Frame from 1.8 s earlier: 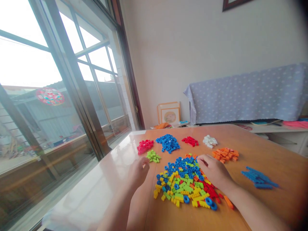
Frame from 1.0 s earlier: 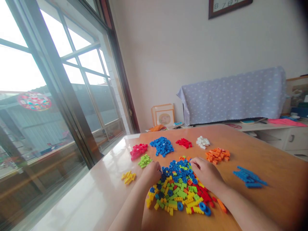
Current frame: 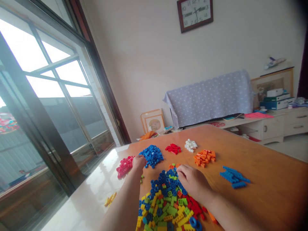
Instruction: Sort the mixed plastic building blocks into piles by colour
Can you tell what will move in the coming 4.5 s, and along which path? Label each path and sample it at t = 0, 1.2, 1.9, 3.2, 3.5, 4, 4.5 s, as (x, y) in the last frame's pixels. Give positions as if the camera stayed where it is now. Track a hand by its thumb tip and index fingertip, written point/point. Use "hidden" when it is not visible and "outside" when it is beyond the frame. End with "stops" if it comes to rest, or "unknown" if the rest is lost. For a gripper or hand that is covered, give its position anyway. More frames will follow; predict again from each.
right hand: (182, 172)/(179, 176) (181, 175)/(180, 179) (180, 176)/(179, 179) (178, 178)/(179, 182) (178, 179)/(179, 183) stops

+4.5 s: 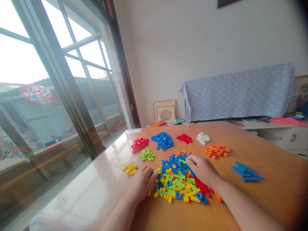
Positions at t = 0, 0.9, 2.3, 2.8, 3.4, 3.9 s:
pile of mixed colour blocks: (179, 180) (177, 178) (182, 171) (176, 172) (177, 173) (177, 170)
left hand: (156, 173)/(156, 176) (156, 169)/(155, 179) (165, 157)/(167, 162) (158, 151)/(162, 156) (166, 155)/(165, 155) (170, 159)/(169, 160)
right hand: (189, 161)/(189, 166) (182, 171)/(184, 173) (176, 200)/(172, 169) (176, 182)/(175, 167) (197, 194)/(199, 165) (196, 185)/(195, 169)

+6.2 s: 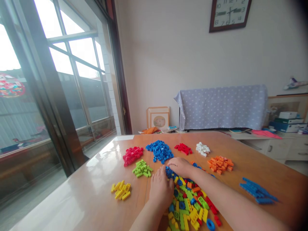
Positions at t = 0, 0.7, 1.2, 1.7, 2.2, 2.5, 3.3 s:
left hand: (170, 180)/(166, 168) (181, 186)/(177, 178) (179, 185)/(177, 180) (161, 172)/(161, 167) (161, 167)/(163, 165) (165, 167)/(166, 165) (165, 165)/(168, 168)
right hand: (171, 167)/(169, 170) (186, 164)/(185, 165) (177, 167)/(174, 168) (168, 167)/(168, 169) (174, 164)/(174, 166) (188, 159)/(188, 163) (197, 156)/(197, 157)

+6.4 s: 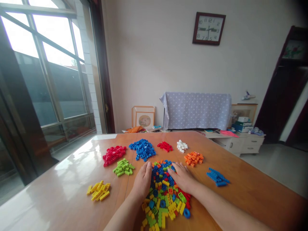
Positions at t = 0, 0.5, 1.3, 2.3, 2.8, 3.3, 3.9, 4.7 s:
pile of mixed colour blocks: (166, 192) (167, 192) (166, 198) (170, 197) stops
right hand: (169, 169)/(172, 164) (177, 165)/(176, 161) (169, 184)/(162, 180) (176, 175)/(173, 177) (173, 179)/(171, 181) (171, 175)/(171, 179) (170, 177)/(169, 180) (172, 177)/(167, 177)

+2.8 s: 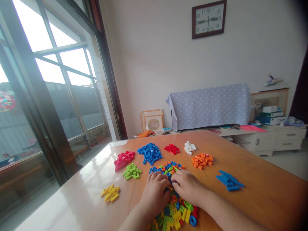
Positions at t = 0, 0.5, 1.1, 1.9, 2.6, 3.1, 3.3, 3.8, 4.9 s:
yellow block: hidden hidden hidden (166, 180) (138, 170) hidden hidden hidden (136, 174)
left hand: (168, 194)/(173, 188) (166, 185)/(167, 187) (164, 183)/(167, 183) (163, 183)/(164, 182) (134, 175)/(136, 174) (132, 177)/(134, 177) (131, 178)/(134, 176) (135, 179)/(138, 179) (165, 189)/(166, 185)
right hand: (175, 182)/(174, 184) (173, 178)/(173, 183) (172, 180)/(171, 183) (173, 180)/(169, 181) (174, 179)/(171, 180) (175, 178)/(172, 179) (175, 178)/(172, 180) (176, 177)/(172, 179) (182, 184)/(178, 182)

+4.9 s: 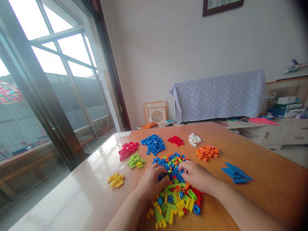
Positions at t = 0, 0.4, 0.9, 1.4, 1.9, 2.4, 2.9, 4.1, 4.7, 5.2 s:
left hand: (169, 179)/(169, 175) (167, 175)/(168, 178) (161, 172)/(166, 171) (163, 175)/(167, 176) (166, 177)/(168, 178) (165, 174)/(168, 175) (164, 172)/(166, 174) (164, 170)/(165, 173) (164, 170)/(164, 173) (161, 169)/(162, 170)
right hand: (185, 174)/(181, 172) (188, 168)/(183, 168) (193, 172)/(191, 173) (196, 186)/(191, 183) (189, 182)/(191, 183) (194, 160)/(196, 163) (212, 160)/(213, 162) (206, 167)/(208, 168) (196, 168)/(195, 168) (192, 168)/(189, 169)

